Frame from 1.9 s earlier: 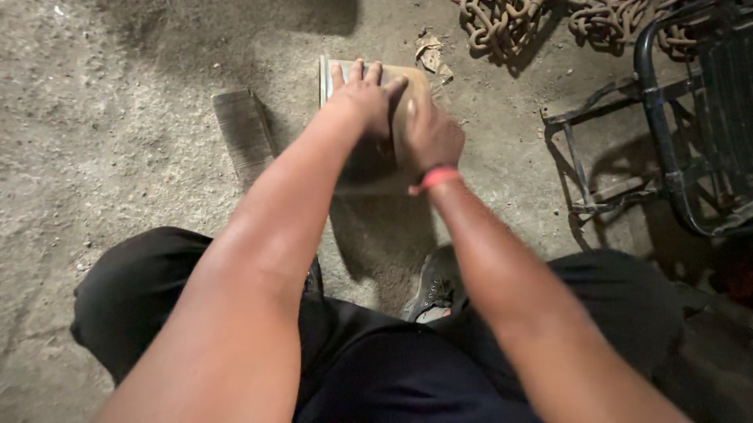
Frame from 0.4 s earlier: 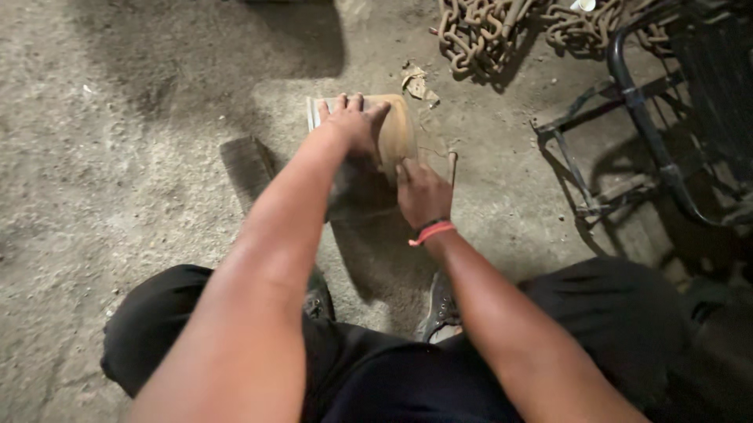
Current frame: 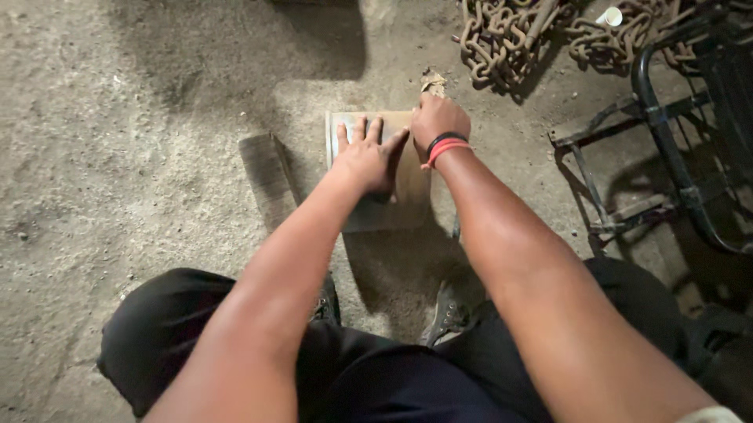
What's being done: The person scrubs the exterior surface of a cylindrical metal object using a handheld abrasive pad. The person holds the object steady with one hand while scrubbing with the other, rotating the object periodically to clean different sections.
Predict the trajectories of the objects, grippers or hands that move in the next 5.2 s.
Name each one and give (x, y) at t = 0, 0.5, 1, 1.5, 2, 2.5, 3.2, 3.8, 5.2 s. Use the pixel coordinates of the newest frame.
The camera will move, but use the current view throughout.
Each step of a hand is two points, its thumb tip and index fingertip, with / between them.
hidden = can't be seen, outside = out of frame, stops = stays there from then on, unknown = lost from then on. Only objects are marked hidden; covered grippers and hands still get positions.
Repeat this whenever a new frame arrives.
small abrasive pad: (418, 112) (417, 173) hidden hidden hidden hidden hidden hidden hidden
left hand: (394, 202)/(404, 124) (395, 181)/(405, 111) (389, 183)/(391, 120) (386, 184)/(390, 118) (390, 194)/(387, 117) (391, 192)/(387, 118) (390, 191)/(386, 118) (387, 184)/(389, 115) (391, 188)/(393, 118)
right hand: (415, 106)/(423, 108) (413, 173)/(420, 173) (401, 127)/(410, 127) (395, 139)/(400, 141) (415, 121)/(425, 123) (398, 126)/(407, 122) (401, 126)/(411, 123) (394, 133)/(403, 130) (407, 126)/(416, 123)

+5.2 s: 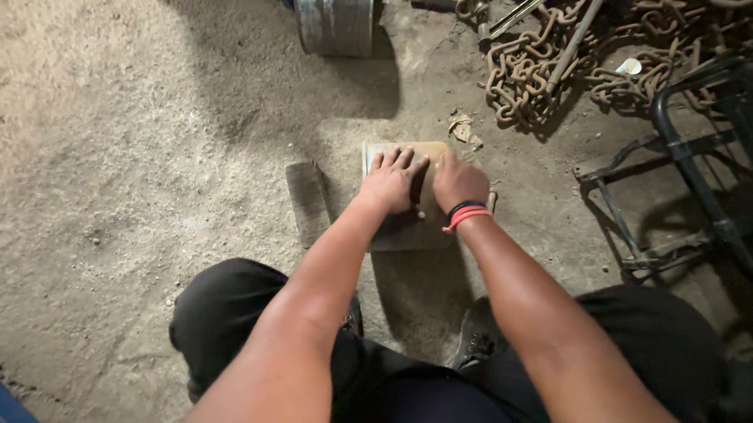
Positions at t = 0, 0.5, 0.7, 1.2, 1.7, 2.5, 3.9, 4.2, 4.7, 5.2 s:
left hand: (421, 219)/(426, 155) (404, 204)/(423, 153) (405, 208)/(422, 155) (399, 200)/(419, 152) (399, 203)/(414, 151) (399, 196)/(412, 149) (397, 195)/(419, 151) (396, 201)/(416, 154) (396, 202)/(414, 154) (398, 200)/(406, 150)
right hand: (438, 163)/(447, 161) (434, 161)/(443, 155) (438, 163)/(446, 160) (433, 166)/(438, 161) (448, 158)/(457, 155) (418, 177)/(420, 178) (422, 174)/(426, 167) (440, 160)/(450, 154) stops

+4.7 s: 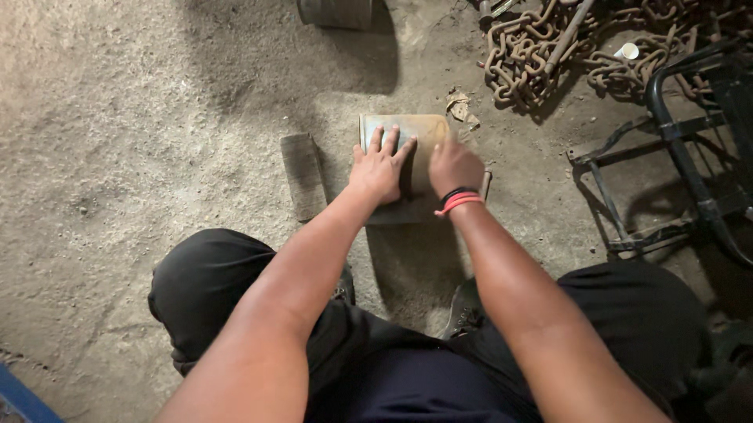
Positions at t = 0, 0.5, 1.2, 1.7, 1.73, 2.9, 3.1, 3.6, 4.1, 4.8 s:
right hand: (433, 147)/(443, 141) (436, 143)/(444, 138) (418, 151)/(422, 153) (423, 155)/(429, 153) (434, 149)/(441, 148) (440, 145)/(447, 140) (412, 156)/(416, 154) (411, 155)/(414, 154) (416, 155)/(421, 153) (445, 140)/(453, 135)

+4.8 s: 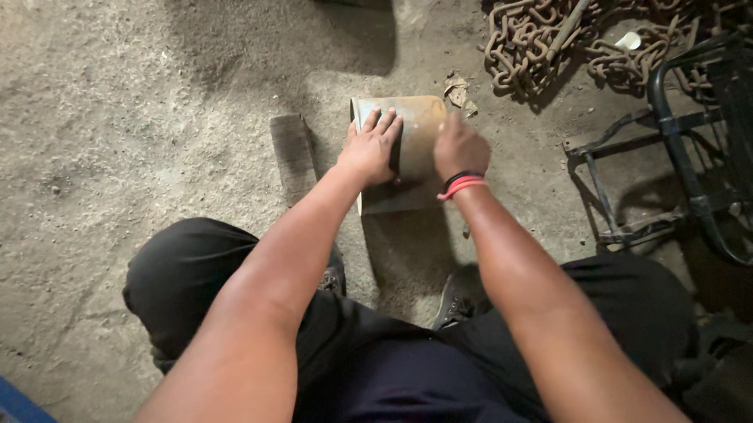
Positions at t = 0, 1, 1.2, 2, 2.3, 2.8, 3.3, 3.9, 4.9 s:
small abrasive pad: hidden (441, 115) hidden hidden hidden hidden (437, 131) (446, 125) (444, 125)
left hand: (391, 179)/(397, 118) (381, 171)/(396, 117) (382, 165)/(398, 116) (389, 179)/(397, 119) (385, 169)/(398, 117) (380, 170)/(399, 119) (383, 180)/(412, 135) (382, 177)/(405, 129) (384, 179)/(395, 123)
right hand: (438, 129)/(446, 124) (435, 125)/(442, 125) (401, 142)/(403, 136) (451, 129)/(460, 126) (417, 139)/(422, 134) (416, 135)/(423, 130) (431, 135)/(442, 131) (441, 123)/(449, 124) (438, 127)/(444, 127)

